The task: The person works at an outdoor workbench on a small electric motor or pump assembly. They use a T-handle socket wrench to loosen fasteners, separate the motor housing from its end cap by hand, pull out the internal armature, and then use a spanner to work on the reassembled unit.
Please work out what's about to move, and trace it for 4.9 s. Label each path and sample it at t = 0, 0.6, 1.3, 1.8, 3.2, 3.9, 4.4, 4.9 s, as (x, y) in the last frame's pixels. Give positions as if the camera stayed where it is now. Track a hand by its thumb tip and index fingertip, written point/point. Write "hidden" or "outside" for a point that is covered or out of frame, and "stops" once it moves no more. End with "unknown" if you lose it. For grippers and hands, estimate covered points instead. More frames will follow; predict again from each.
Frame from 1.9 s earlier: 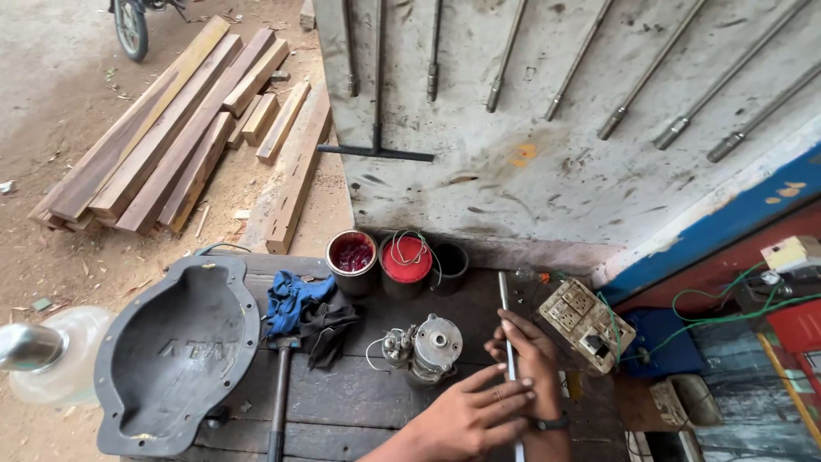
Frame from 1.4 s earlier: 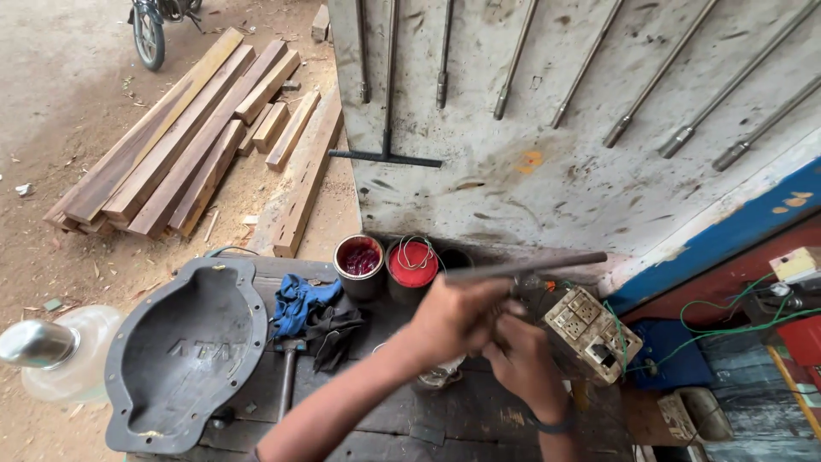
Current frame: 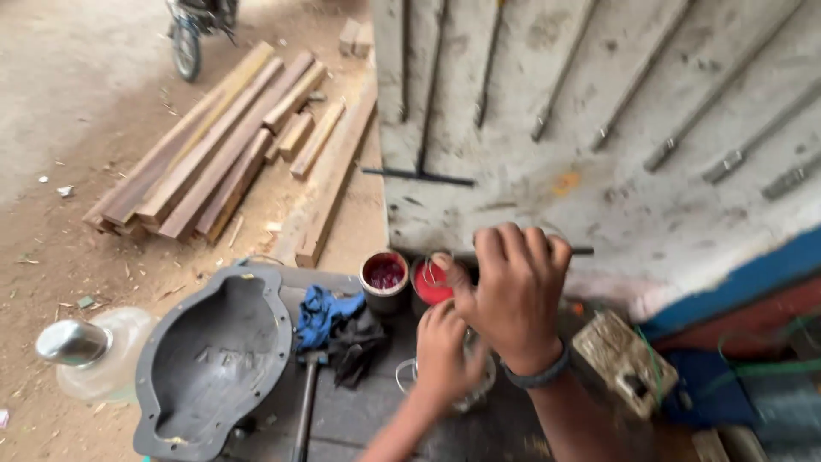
left hand: (490, 340)/(476, 307) (496, 395)/(461, 344) (484, 344)/(483, 327) (475, 340)/(479, 328) (509, 280)/(551, 264) (523, 257)/(498, 240) (481, 253)/(485, 219) (482, 324)/(510, 219)
right hand: (436, 257)/(482, 252) (447, 262)/(501, 289) (582, 254)/(559, 282) (485, 302)/(482, 274) (496, 297)/(493, 296) (491, 303)/(486, 292) (484, 314)/(493, 303) (498, 316)/(492, 297)

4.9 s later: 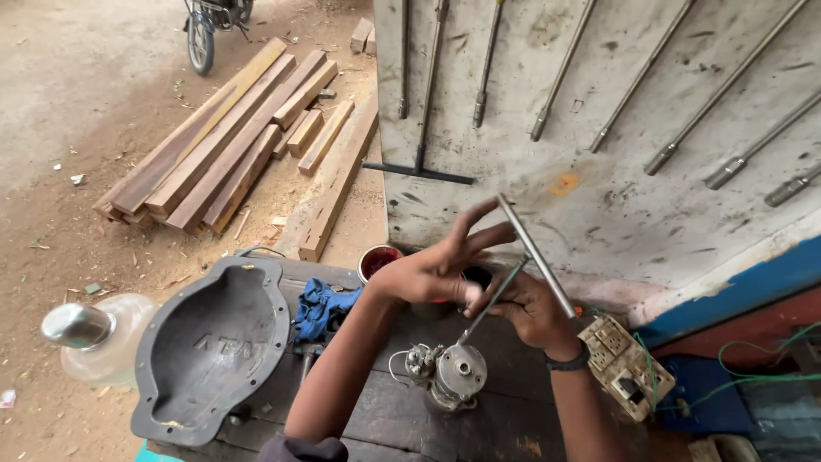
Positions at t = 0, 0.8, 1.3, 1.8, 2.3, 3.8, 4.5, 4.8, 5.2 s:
steel T-handle socket wrench: (502, 287) (500, 282) (494, 283) (495, 293) (491, 275) (490, 293) (489, 290) (487, 276) (486, 296)
left hand: (469, 311)/(502, 206) (497, 294)/(493, 275) (495, 297)/(494, 284) (485, 308)/(509, 287) (478, 281)/(478, 266) (491, 321)/(498, 309) (481, 300)/(500, 286) (488, 287)/(479, 270) (481, 295)/(494, 286)
right hand: (492, 305)/(485, 286) (487, 302)/(487, 297) (476, 306)/(476, 293) (475, 312)/(473, 302) (485, 308)/(481, 297) (468, 320)/(473, 310) (483, 311)/(472, 293) (473, 308)/(476, 298) (474, 312)/(467, 289)

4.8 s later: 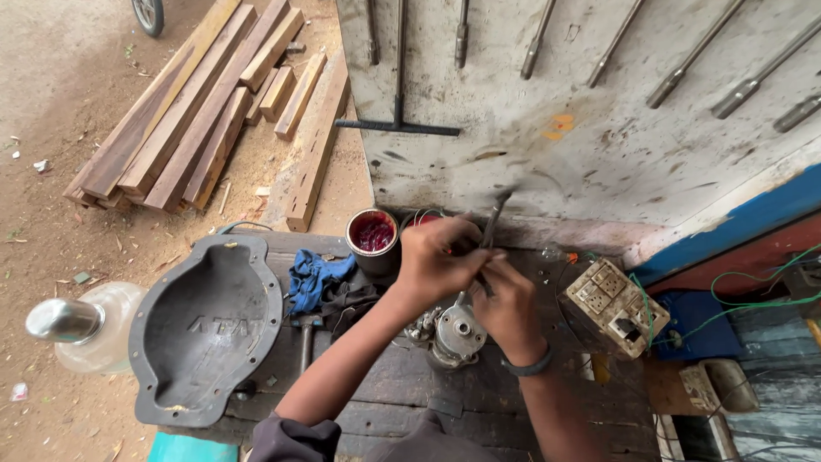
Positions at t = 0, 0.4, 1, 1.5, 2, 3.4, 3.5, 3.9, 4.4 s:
steel T-handle socket wrench: (485, 244) (484, 264) (480, 259) (491, 253) (503, 239) (520, 265) (519, 267) (510, 247) (518, 253)
left hand: (487, 255)/(476, 238) (480, 264)/(492, 254) (490, 269)/(498, 263) (491, 278)/(507, 251) (510, 254)/(478, 230) (502, 271)/(505, 209) (500, 278)/(523, 248) (502, 276)/(490, 256) (468, 290)/(466, 260)

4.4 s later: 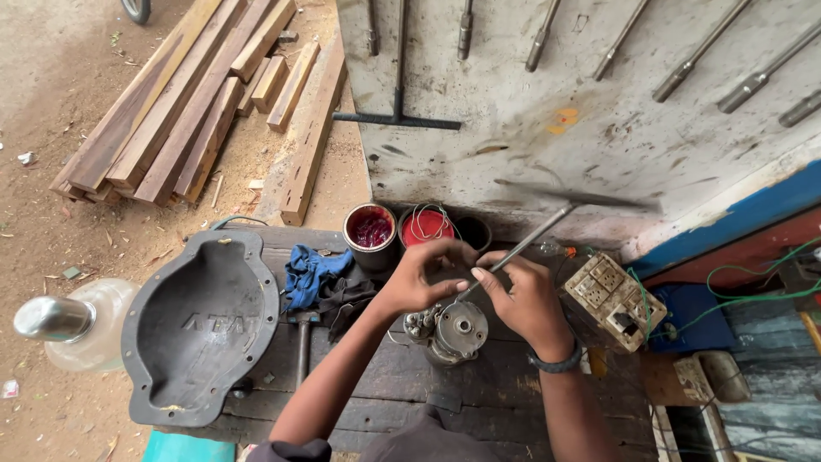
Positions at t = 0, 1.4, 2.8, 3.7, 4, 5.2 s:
steel T-handle socket wrench: (520, 248) (510, 229) (610, 370) (588, 345) (560, 340) (537, 314)
long thin through-bolt: hidden hidden (254, 289) (224, 311) stops
left hand: (469, 286)/(466, 255) (484, 283)/(466, 264) (232, 292)/(233, 290) (478, 373)/(484, 345) (472, 371)/(478, 351) (489, 356)/(486, 334)
right hand: (477, 270)/(482, 260) (476, 257)/(491, 242) (596, 383)/(595, 377) (539, 344)/(537, 341) (521, 342)/(518, 338) (512, 334)/(504, 319)

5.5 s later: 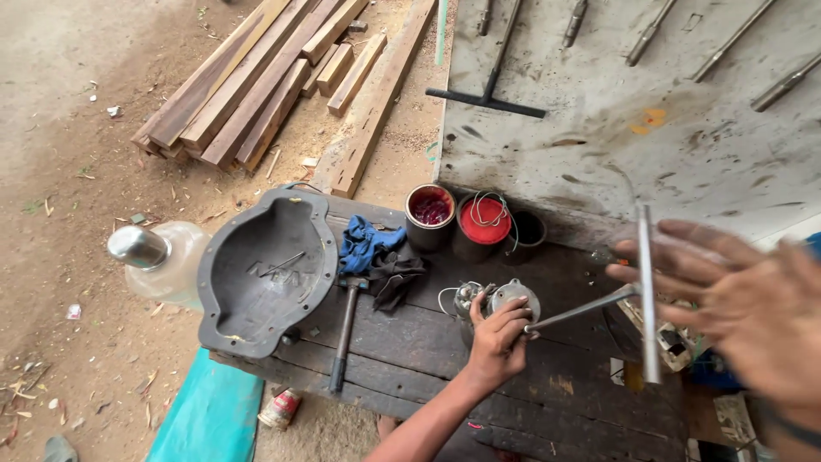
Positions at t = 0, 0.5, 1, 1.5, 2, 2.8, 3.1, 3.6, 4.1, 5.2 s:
steel T-handle socket wrench: (590, 305) (592, 286) (574, 322) (574, 298) (556, 281) (576, 273) (563, 286) (556, 299) (563, 299) (558, 291)
left hand: (532, 332)/(530, 324) (545, 338)/(502, 286) (535, 328)/(504, 283) (525, 325)/(539, 304) (517, 317)/(527, 311) (529, 320)/(533, 303) (527, 322)/(541, 309) (527, 323)/(528, 310) (522, 328)/(534, 315) (532, 327)/(544, 304)
right hand: (778, 224)/(669, 225) (633, 292)/(658, 234) (629, 299)/(583, 289) (584, 297)/(622, 295) (625, 277)/(620, 232) (637, 244)/(632, 219) (689, 243)/(656, 224) (558, 312)/(582, 291) (540, 303)/(537, 291) (538, 303)/(549, 289)

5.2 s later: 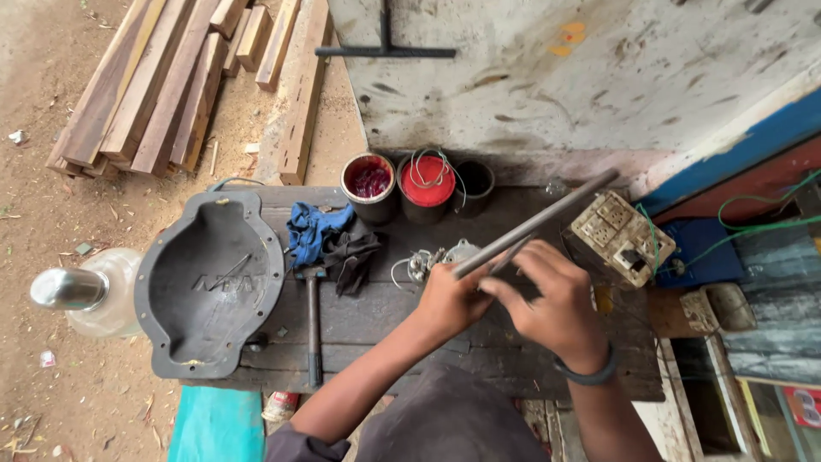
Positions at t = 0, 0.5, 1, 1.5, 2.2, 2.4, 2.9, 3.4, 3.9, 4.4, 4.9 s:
steel T-handle socket wrench: (511, 254) (520, 238) (517, 244) (509, 250) (520, 251) (514, 245) (508, 248) (516, 245) (528, 253) (529, 253) (533, 248)
left hand: (495, 294)/(501, 269) (484, 288)/(501, 262) (490, 285)/(488, 254) (488, 291)/(479, 267) (492, 290)/(494, 261) (496, 295)/(497, 280) (490, 289)/(498, 269) (496, 287)/(499, 254) (503, 294)/(484, 259) (504, 291)/(490, 255) (501, 285)/(490, 255)
right hand: (489, 276)/(497, 259) (496, 266)/(491, 245) (506, 267)/(488, 253) (481, 276)/(490, 260) (498, 269)/(491, 252) (496, 274)/(492, 246) (498, 275)/(487, 256) (500, 269)/(497, 250) (503, 268)/(509, 249) (497, 266)/(504, 250) (494, 263)/(510, 243)

